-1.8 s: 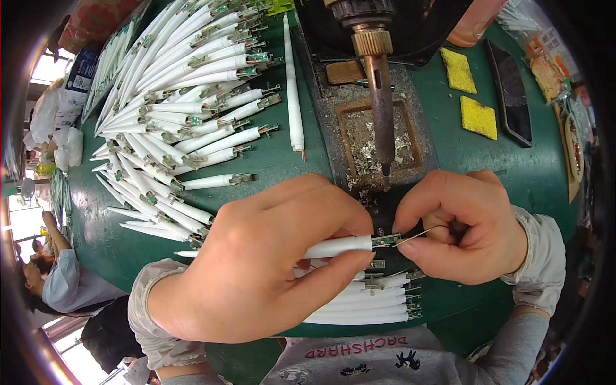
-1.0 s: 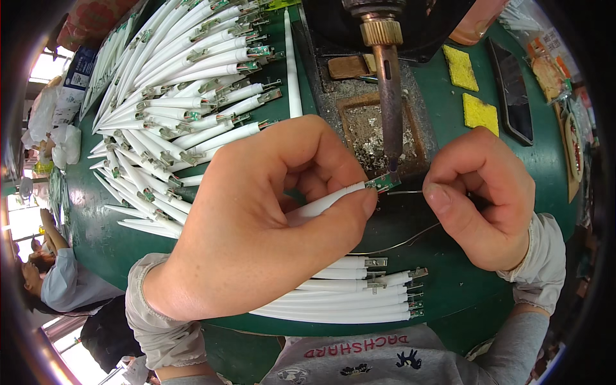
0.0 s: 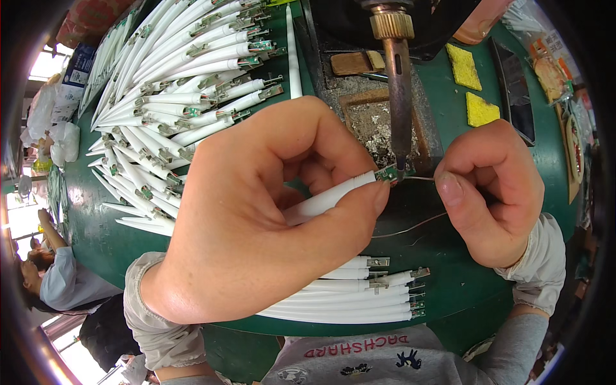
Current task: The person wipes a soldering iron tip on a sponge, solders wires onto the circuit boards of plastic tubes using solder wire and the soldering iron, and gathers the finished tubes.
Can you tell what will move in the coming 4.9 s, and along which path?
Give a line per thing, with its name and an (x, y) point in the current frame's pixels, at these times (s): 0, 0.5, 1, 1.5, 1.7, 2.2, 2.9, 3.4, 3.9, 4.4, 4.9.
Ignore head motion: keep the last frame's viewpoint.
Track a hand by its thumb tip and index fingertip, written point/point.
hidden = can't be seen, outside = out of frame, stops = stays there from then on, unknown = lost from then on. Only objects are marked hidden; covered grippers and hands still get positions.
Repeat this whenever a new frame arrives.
thin solder wire: (432, 179) (445, 215) (424, 243) (418, 258) (419, 262) (430, 221) (431, 187) (430, 182) (432, 193) (462, 219) (448, 308)
white tube with circuit board: (321, 202) (325, 211) (335, 224) (339, 224) (339, 226) (329, 232) (326, 209) (323, 203) (321, 214) (316, 220) (339, 243)
left hand: (362, 207)/(350, 181) (358, 216)/(351, 196) (362, 231)/(359, 208) (385, 238)/(373, 211) (379, 241)/(371, 211) (362, 235)/(360, 219) (352, 213)/(349, 193) (352, 204)/(350, 186) (353, 216)/(350, 198) (342, 220)/(346, 202) (318, 229)/(323, 207)
right hand: (446, 193)/(449, 170) (424, 202)/(434, 189) (413, 222)/(422, 212) (424, 237)/(427, 221) (420, 237)/(426, 223) (406, 228)/(418, 205) (444, 201)/(455, 177) (440, 200)/(451, 178) (439, 211)/(456, 188) (461, 238)/(474, 196) (460, 295)/(465, 281)

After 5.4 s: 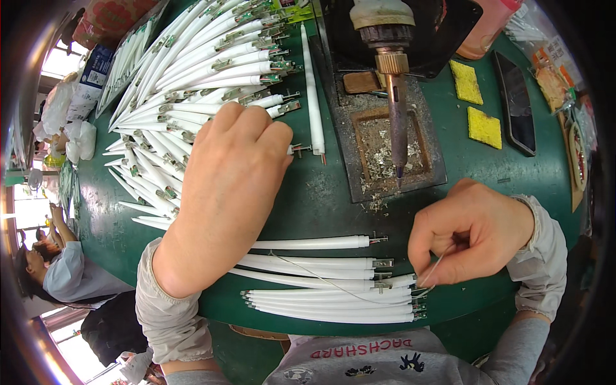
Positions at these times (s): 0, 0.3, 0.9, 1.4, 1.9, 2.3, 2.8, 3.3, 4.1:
thin solder wire: (424, 283) (439, 250) (442, 270) (435, 253) (444, 272) (435, 269) (423, 234) (421, 185) (427, 244)
white tube with circuit board: (245, 154) (269, 182) (341, 266) (341, 261) (336, 251) (337, 242) (337, 220) (341, 201) (339, 216)
left hand: (274, 160)/(281, 144) (341, 239)/(360, 226) (368, 273)/(387, 254) (370, 263)/(382, 242) (369, 256)/(367, 239) (370, 248)/(364, 229) (372, 226)/(362, 207) (381, 197)/(369, 177) (374, 214)/(367, 196)
right hand: (427, 280)/(429, 268) (419, 252)/(418, 219) (430, 274)/(431, 257) (422, 261)/(420, 240) (420, 245)/(419, 231) (426, 234)/(418, 228) (432, 241)/(437, 225) (433, 198)/(435, 185) (416, 210)/(423, 193)

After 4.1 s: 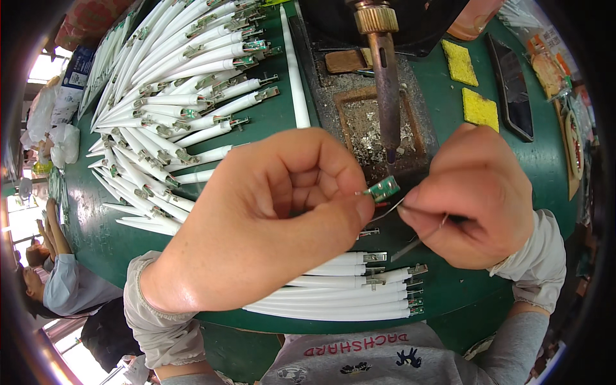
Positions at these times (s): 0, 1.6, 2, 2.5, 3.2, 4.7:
thin solder wire: (424, 238) (436, 245) (428, 236) (433, 250) (457, 256) (431, 240)
white tube with circuit board: (322, 210) (327, 200) (331, 194) (328, 217) (306, 236) hidden
white tube with circuit board: (200, 158) (200, 158) (200, 158) (200, 158) (200, 158) (325, 252)
left hand: (362, 207)/(353, 186) (367, 205)/(353, 187) (372, 189)/(358, 170) (363, 225)/(356, 206) (349, 266)/(361, 252) (361, 260)/(364, 232)
right hand: (409, 200)/(418, 181) (428, 210)/(438, 199) (430, 188)/(438, 179) (431, 224)/(439, 206) (449, 235)/(453, 225) (415, 246)/(413, 228)

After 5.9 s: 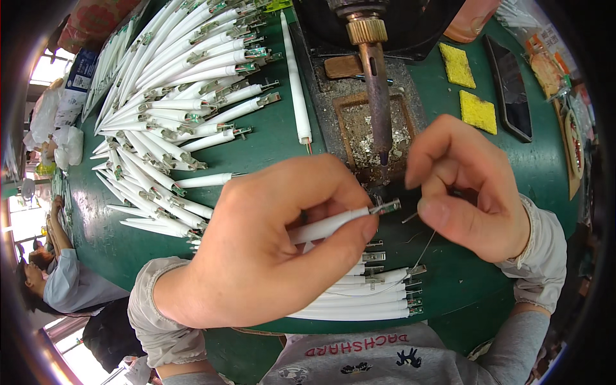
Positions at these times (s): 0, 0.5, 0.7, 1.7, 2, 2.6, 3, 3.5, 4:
thin solder wire: (430, 239) (427, 225) (426, 224) (414, 255) (402, 265) (410, 238) (400, 229) (404, 215) (410, 217)
white tube with circuit board: (318, 229) (312, 204) (311, 205) (331, 235) (326, 233) (317, 207) (313, 204) (313, 203) (311, 197)
left hand: (352, 232)/(346, 219) (358, 200)/(348, 193) (361, 201)/(350, 193) (357, 228)/(359, 211) (358, 243)/(354, 217) (361, 209)/(354, 193) (355, 200)/(348, 189) (349, 204)/(345, 188) (357, 183)/(345, 170)
right hand: (422, 217)/(420, 191) (428, 195)/(437, 179) (429, 191)/(436, 176) (406, 221)/(406, 200) (395, 218)/(395, 209) (411, 236)/(418, 185) (414, 233)/(414, 173) (416, 215)/(422, 190) (410, 196)/(422, 186)

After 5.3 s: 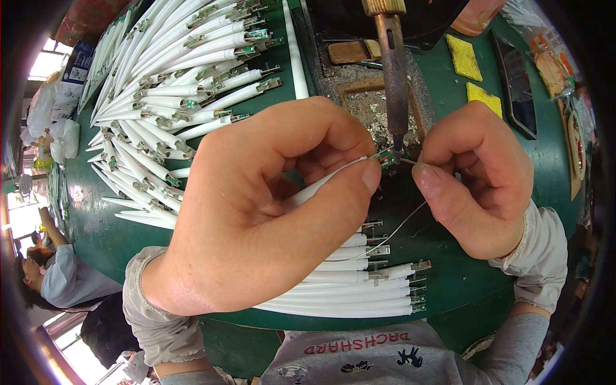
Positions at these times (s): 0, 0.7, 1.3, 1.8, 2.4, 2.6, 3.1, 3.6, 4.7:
thin solder wire: (419, 208) (424, 214) (437, 225) (492, 286) (415, 216) (424, 228) (439, 231) (438, 227) (466, 275)
white tube with circuit board: (318, 187) (321, 206) (328, 221) (331, 225) (334, 229) hidden hidden hidden hidden
white tube with circuit board: (202, 129) (202, 129) (202, 129) (202, 129) (304, 182) (361, 227) (351, 263) (350, 250) (344, 241)
left hand: (363, 181)/(348, 158) (362, 207)/(357, 189) (353, 210)/(362, 193) (325, 244)/(339, 219) (314, 198)/(330, 179) (349, 241)/(375, 221) (377, 267)/(390, 231) (369, 254)/(378, 230) (368, 252)/(371, 228)
right hand: (427, 183)/(432, 164) (433, 206)/(438, 179) (450, 179)/(450, 160) (462, 277)/(458, 269) (405, 236)/(410, 204) (418, 256)/(421, 219) (429, 258)/(430, 236) (419, 243)/(426, 225) (410, 233)/(425, 221)

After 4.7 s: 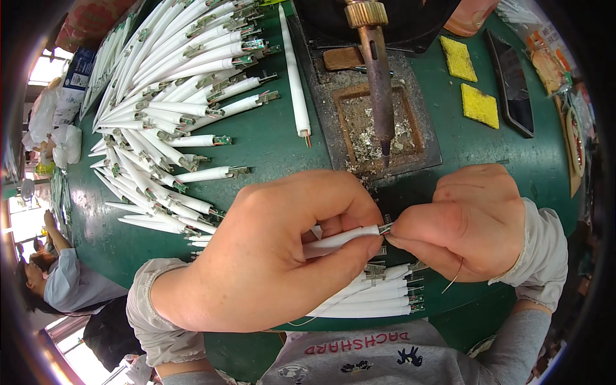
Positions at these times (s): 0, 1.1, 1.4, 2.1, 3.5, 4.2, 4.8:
thin solder wire: (454, 276) (453, 248) (450, 244) (453, 277) (435, 241) (432, 226) (447, 284)
white tube with circuit board: (327, 244) (322, 237) (325, 239) (328, 239) (325, 236) (316, 231) (314, 244)
left hand: (357, 253)/(360, 230) (352, 246)/(354, 224) (355, 246)/(358, 225) (361, 246)/(360, 221) (361, 245)/(351, 221) (348, 233)/(342, 218) (355, 257)/(348, 215)
right hand: (399, 235)/(411, 224) (406, 227)/(408, 203) (402, 227)/(407, 202) (404, 232)/(410, 219) (403, 226)/(412, 213) (411, 224)/(415, 194) (413, 235)/(420, 225)

